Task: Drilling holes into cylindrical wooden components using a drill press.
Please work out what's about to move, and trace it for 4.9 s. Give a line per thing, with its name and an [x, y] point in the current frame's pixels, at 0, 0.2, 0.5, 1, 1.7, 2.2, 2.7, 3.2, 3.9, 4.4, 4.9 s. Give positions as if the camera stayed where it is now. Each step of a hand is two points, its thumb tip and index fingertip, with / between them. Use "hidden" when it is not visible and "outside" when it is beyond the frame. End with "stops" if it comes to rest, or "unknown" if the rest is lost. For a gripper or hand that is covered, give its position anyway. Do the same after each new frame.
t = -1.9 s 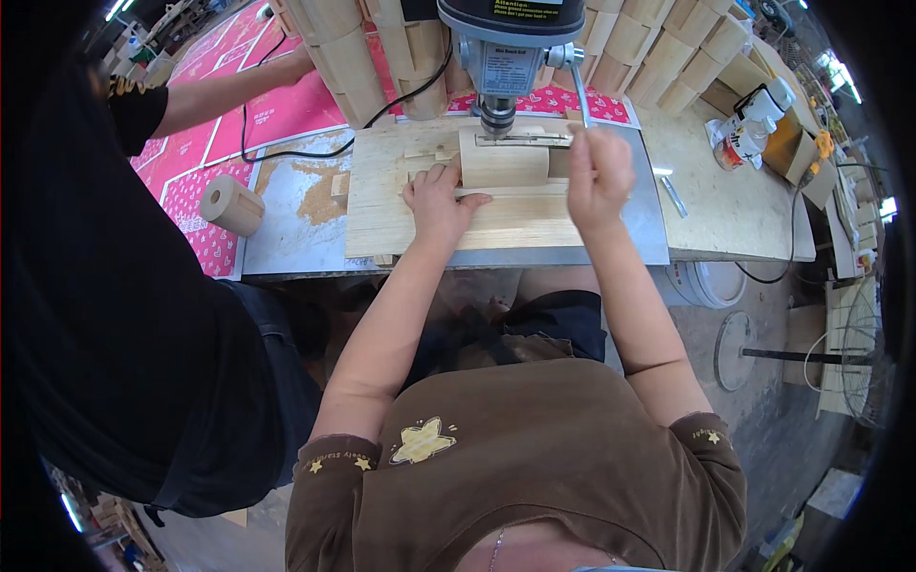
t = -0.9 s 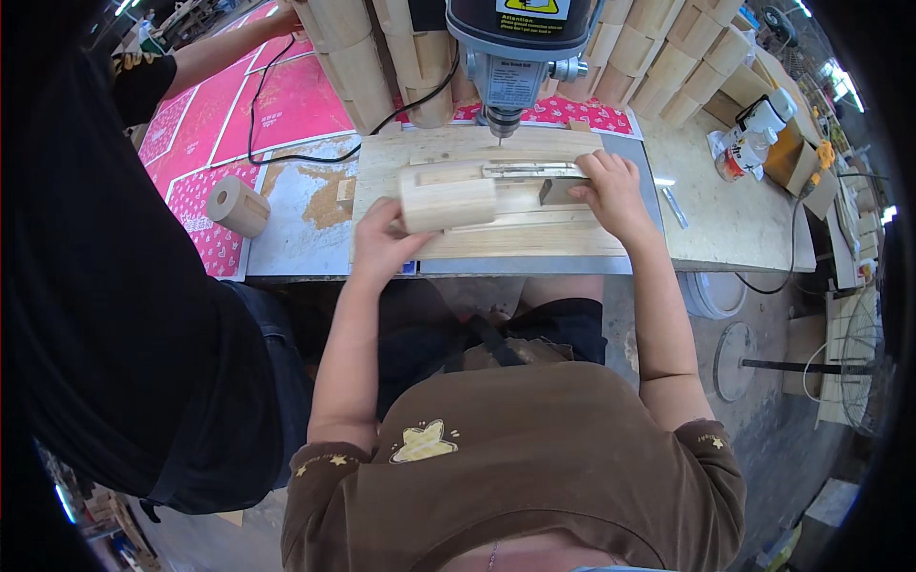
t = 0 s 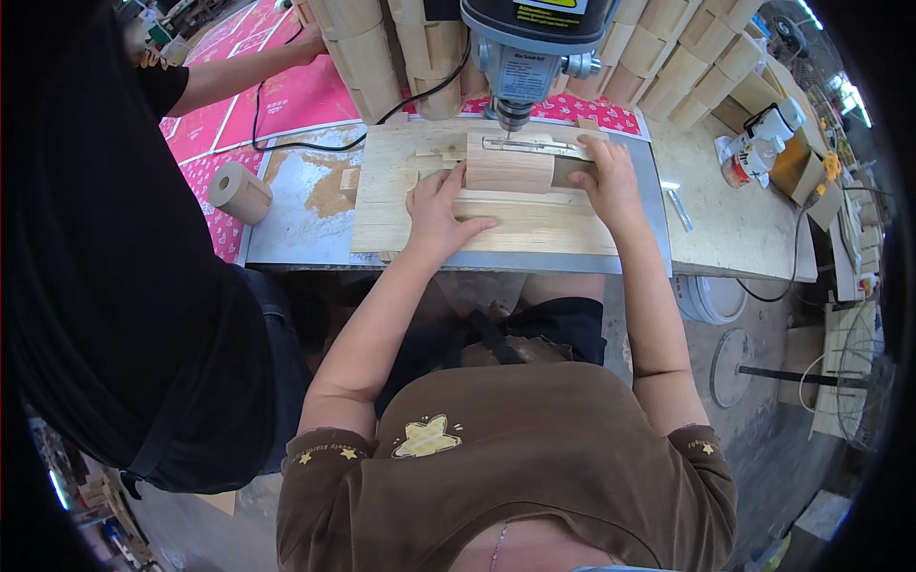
wooden cylinder with grooves: [510, 164] [481, 162] [481, 162] [481, 164] [514, 162] [515, 162] [520, 161] [392, 195] [262, 161] [255, 186] [255, 186]
wooden drilling jig with metal guide: [563, 173] [535, 170] [537, 171] [537, 172] [567, 172] [565, 172] [577, 175] [541, 211] [541, 200] [527, 208] [527, 214]
drill press feed lever with red knob: [607, 26] [607, 26] [607, 26] [596, 104] [615, 44] [596, 103] [619, 19] [609, 20] stops
left hand: [492, 213]/[467, 172] [467, 206]/[441, 164] [462, 207]/[443, 167] [461, 206]/[441, 167] [491, 205]/[469, 165] [493, 203]/[470, 163] [502, 195]/[479, 165] [379, 222]/[361, 197] [265, 166]/[253, 162] [293, 78]/[256, 66] outside
right hand: [574, 175]/[578, 138] [549, 168]/[558, 122] [630, 19]/[643, 4] [583, 137]/[584, 142] [627, 4]/[629, 19] [587, 132]/[589, 136] [610, 49]/[619, 24] [600, 216]/[602, 197] [600, 203]/[597, 183] [592, 213]/[598, 190] [587, 220]/[592, 193]

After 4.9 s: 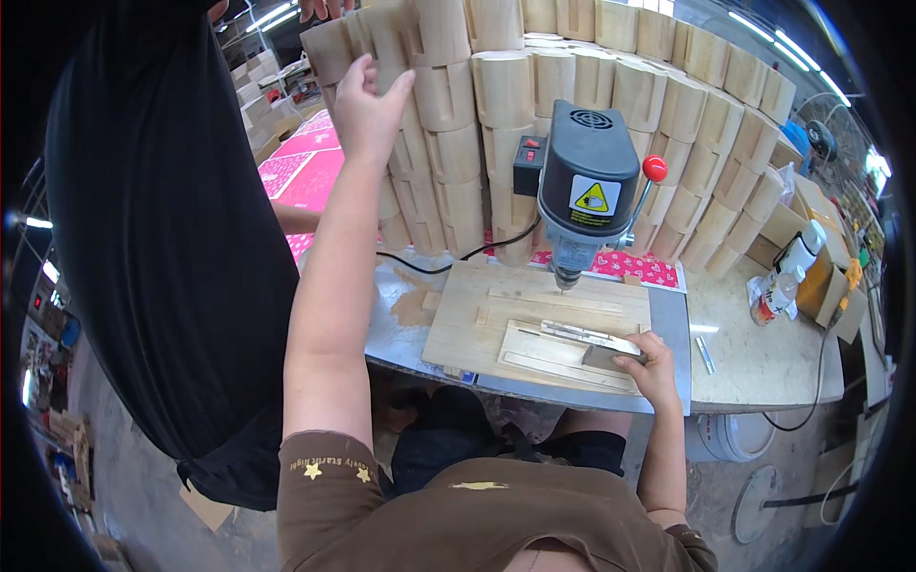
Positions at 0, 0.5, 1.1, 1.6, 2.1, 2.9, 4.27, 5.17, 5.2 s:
wooden cylinder with grooves: [386, 39] [433, 22] [441, 207] [504, 351] [548, 343] [540, 307] [566, 311] stops
wooden drilling jig with metal guide: [570, 355] [572, 349] [572, 347] [582, 358] [592, 353] [583, 320] [609, 324] stops
drill press feed lever with red knob: [644, 196] [644, 196] [644, 196] [644, 196] [644, 196] [644, 196] [647, 245] [640, 205] [640, 205]
left hand: [414, 75]/[367, 61] [471, 38]/[393, 11] [416, 200]/[394, 173] [502, 335]/[511, 322] [500, 293]/[501, 299] [525, 341]/[503, 298] [547, 344]/[532, 303] [544, 338]/[538, 311] [543, 338]/[537, 312]
right hand: [619, 363]/[625, 340] [617, 361]/[625, 340] [618, 357]/[624, 336] [620, 350]/[619, 334] [615, 351]/[617, 334] [644, 233]/[661, 203] [655, 230]/[659, 244] [639, 224]/[644, 214] [629, 254]/[636, 241]

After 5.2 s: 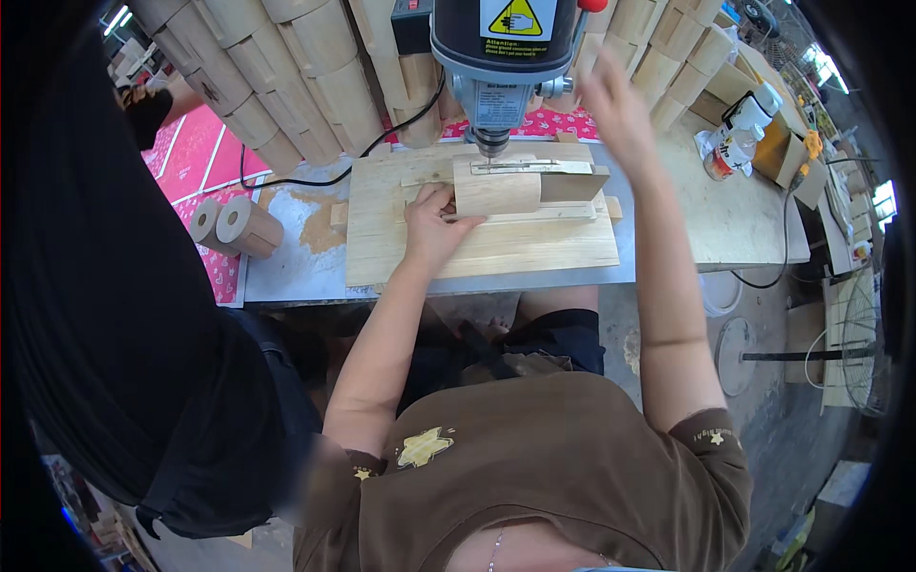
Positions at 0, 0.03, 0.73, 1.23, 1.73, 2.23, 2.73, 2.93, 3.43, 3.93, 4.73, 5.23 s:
wooden cylinder with grooves: [497, 186] [497, 186] [431, 233] [491, 195] [464, 187] [456, 190] [438, 193] [473, 189] [494, 187] [494, 186] [378, 234] [479, 216]
wooden drilling jig with metal guide: [551, 190] [551, 191] [523, 225] [545, 199] [520, 191] [513, 193] [489, 202] [532, 191] [543, 191] [549, 190] [515, 214] [535, 219]
drill press feed lever with red knob: [581, 36] [581, 36] [581, 36] [581, 36] [581, 36] [578, 104] [564, 94] [557, 25] [567, 124] [573, 51] stops
left hand: [480, 221]/[464, 192] [478, 222]/[464, 193] [398, 210]/[395, 237] [473, 223]/[450, 204] [451, 231]/[423, 191] [446, 232]/[421, 198] [435, 229]/[417, 210] [460, 227]/[441, 209] [478, 228]/[453, 187] [478, 223]/[457, 189] [360, 242]/[355, 248] [442, 196]/[439, 222]
right hand: [573, 70]/[575, 59] [564, 107]/[571, 91] [571, 214]/[575, 193] [560, 198]/[560, 167] [581, 97]/[605, 61] [578, 124]/[587, 128] [553, 101]/[566, 112] outside [559, 160]/[559, 167] outside [565, 204]/[573, 183] [552, 212]/[557, 189]

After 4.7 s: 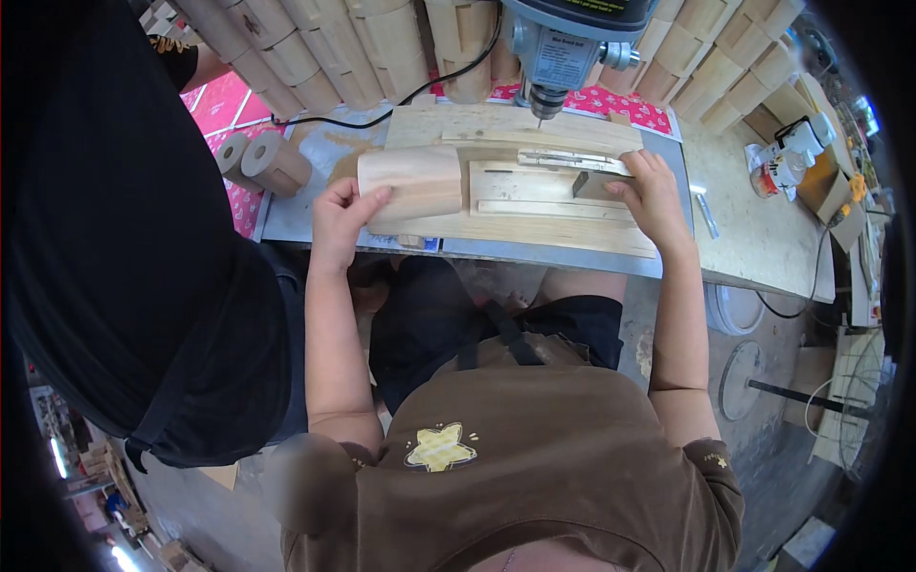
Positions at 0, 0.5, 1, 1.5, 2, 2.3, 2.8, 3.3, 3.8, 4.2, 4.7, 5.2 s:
wooden cylinder with grooves: [411, 183] [520, 181] [509, 148] [479, 158] [437, 144] [452, 149] [532, 149] [545, 152] [544, 152] [532, 152] [399, 186] [395, 176]
wooden drilling jig with metal guide: [557, 186] [577, 194] [565, 163] [547, 164] [526, 155] [535, 170] [589, 164] [595, 165] [600, 167] [589, 167] [555, 191] [559, 216]
drill press feed lever with red knob: [644, 26] [644, 26] [644, 26] outside [636, 80] [607, 96] [645, 23] [629, 98] [649, 21] [651, 11] stops
left hand: [391, 189]/[385, 195] [484, 154]/[476, 181] [500, 196]/[467, 147] [474, 196]/[452, 162] [450, 182]/[439, 149] [453, 184]/[437, 151] [520, 193]/[490, 144] [525, 193]/[496, 144] [523, 186]/[499, 144] [506, 183]/[491, 155] [374, 177]/[374, 181] [376, 172]/[360, 179]
right hand: [610, 185]/[621, 165] [595, 191]/[604, 167] [584, 164]/[588, 132] outside [588, 104]/[603, 123] [577, 146]/[590, 157] outside [617, 136]/[615, 143] outside [606, 161]/[614, 137] [613, 192]/[617, 167] [618, 213]/[622, 188]

